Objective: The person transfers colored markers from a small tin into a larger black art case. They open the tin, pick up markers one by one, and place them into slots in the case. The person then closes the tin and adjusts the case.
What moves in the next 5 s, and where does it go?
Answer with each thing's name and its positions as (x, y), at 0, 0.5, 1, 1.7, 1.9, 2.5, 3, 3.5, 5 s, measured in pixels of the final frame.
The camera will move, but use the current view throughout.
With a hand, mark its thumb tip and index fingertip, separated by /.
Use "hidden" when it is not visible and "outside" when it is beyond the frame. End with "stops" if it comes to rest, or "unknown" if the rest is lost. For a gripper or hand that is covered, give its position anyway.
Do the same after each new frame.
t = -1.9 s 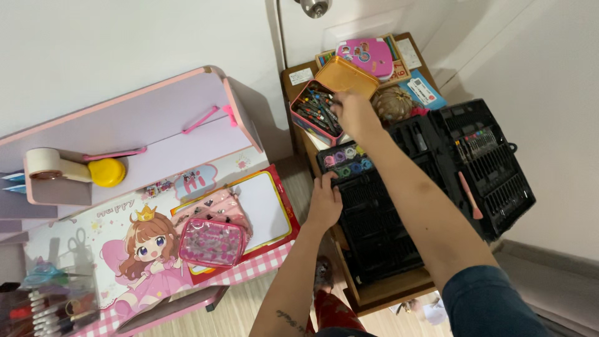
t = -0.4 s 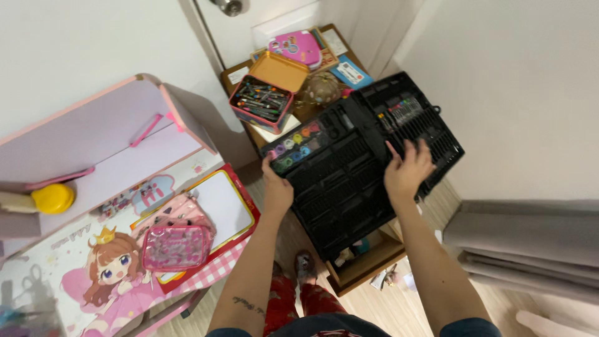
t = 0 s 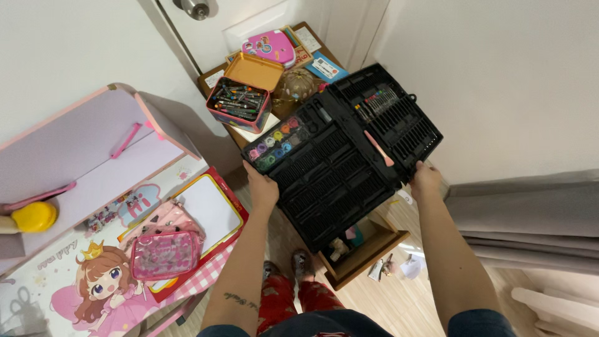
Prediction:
black art case: (343, 157) (351, 162) (308, 160) (278, 174) (286, 172) (375, 187) (500, 250) (592, 311) (503, 268)
pink makeup brush: (378, 148) (383, 152) (357, 161) (315, 176) (323, 176) (421, 209) (567, 292) outside hidden
left hand: (266, 177)/(242, 161) (263, 171)/(244, 160) (218, 192)/(202, 179) (206, 204)/(199, 192) (217, 202)/(211, 193) (294, 195)/(290, 182) (397, 219)/(385, 209) (533, 300)/(516, 288) (472, 283)/(477, 273)
right hand: (418, 160)/(424, 164) (427, 163)/(425, 160) (402, 168)/(402, 157) (369, 186)/(365, 178) (374, 188)/(370, 185) (474, 236)/(467, 230) outside outside outside

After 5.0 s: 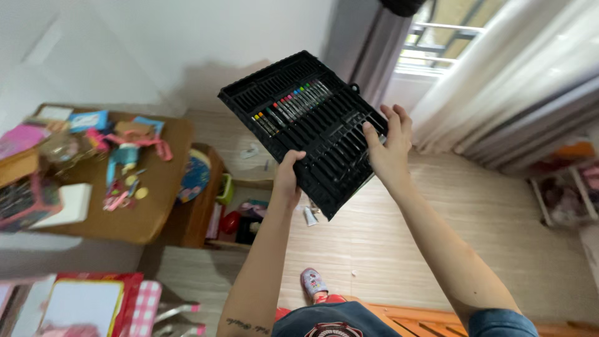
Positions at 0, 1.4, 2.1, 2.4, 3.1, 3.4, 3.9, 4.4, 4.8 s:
black art case: (304, 129) (84, 317) (37, 313) (30, 298) (18, 278) outside outside (1, 294) outside
purple crayon: hidden hidden (10, 255) outside outside outside hidden hidden hidden
left hand: (301, 155)/(306, 147) outside outside outside/(43, 322) (25, 319)/(42, 300) outside outside outside outside
right hand: (368, 125)/(384, 107) (65, 249)/(87, 227) outside outside outside outside (23, 168)/(10, 157) outside outside

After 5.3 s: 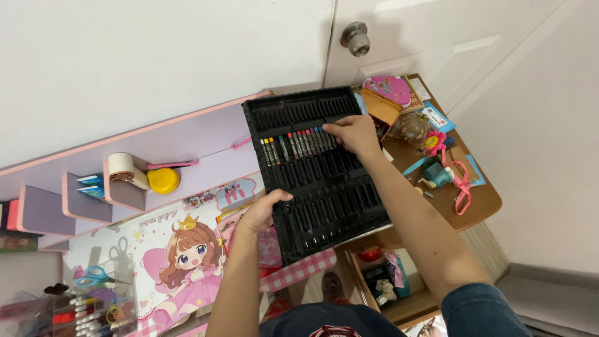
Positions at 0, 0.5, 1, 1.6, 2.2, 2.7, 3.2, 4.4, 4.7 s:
black art case: (317, 173) (326, 177) (320, 171) (304, 174) (316, 168) (314, 167) (326, 173) (325, 166) (324, 163)
dark green crayon: (332, 138) (340, 146) (339, 135) (373, 118) hidden hidden hidden hidden hidden
bunch of light green and blue crayons: (320, 139) (328, 147) (324, 140) (306, 143) (320, 138) (323, 135) (337, 139) (332, 132) (336, 126)
left hand: (287, 196)/(293, 186) (295, 197)/(299, 186) (290, 195)/(292, 181) (272, 197)/(275, 187) (283, 195)/(290, 185) (288, 196)/(292, 180) (306, 198)/(306, 184) (306, 194)/(311, 183) (305, 190)/(309, 178)
right hand: (326, 127)/(333, 132) (330, 138)/(344, 143) (335, 123)/(335, 125) (369, 116)/(381, 107) (326, 128)/(330, 125) (325, 135)/(330, 125) (332, 129)/(338, 130) (325, 132)/(333, 128) (327, 127)/(337, 124)

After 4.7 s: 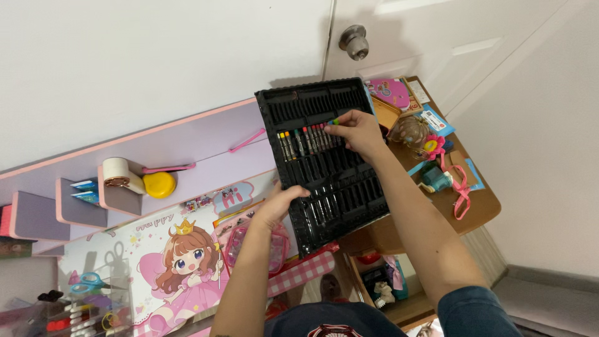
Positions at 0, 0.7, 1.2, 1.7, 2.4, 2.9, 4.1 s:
black art case: (324, 165) (303, 163) (306, 164) (319, 158) (329, 156) (331, 164) (329, 165)
bunch of light green and blue crayons: (336, 128) (368, 100) hidden hidden hidden hidden hidden
pink crayon: hidden (305, 135) (306, 135) (318, 129) (330, 126) (331, 126) (326, 133)
left hand: (305, 192)/(309, 181) (279, 189)/(284, 178) (279, 189)/(284, 180) (293, 186)/(296, 172) (310, 190)/(313, 182) (313, 190)/(316, 183) (310, 188)/(311, 179)
right hand: (328, 129)/(337, 126) (358, 101)/(368, 98) (374, 109)/(378, 103) (326, 129)/(329, 120) (308, 134)/(330, 126) (308, 133)/(330, 123) (325, 127)/(323, 122)

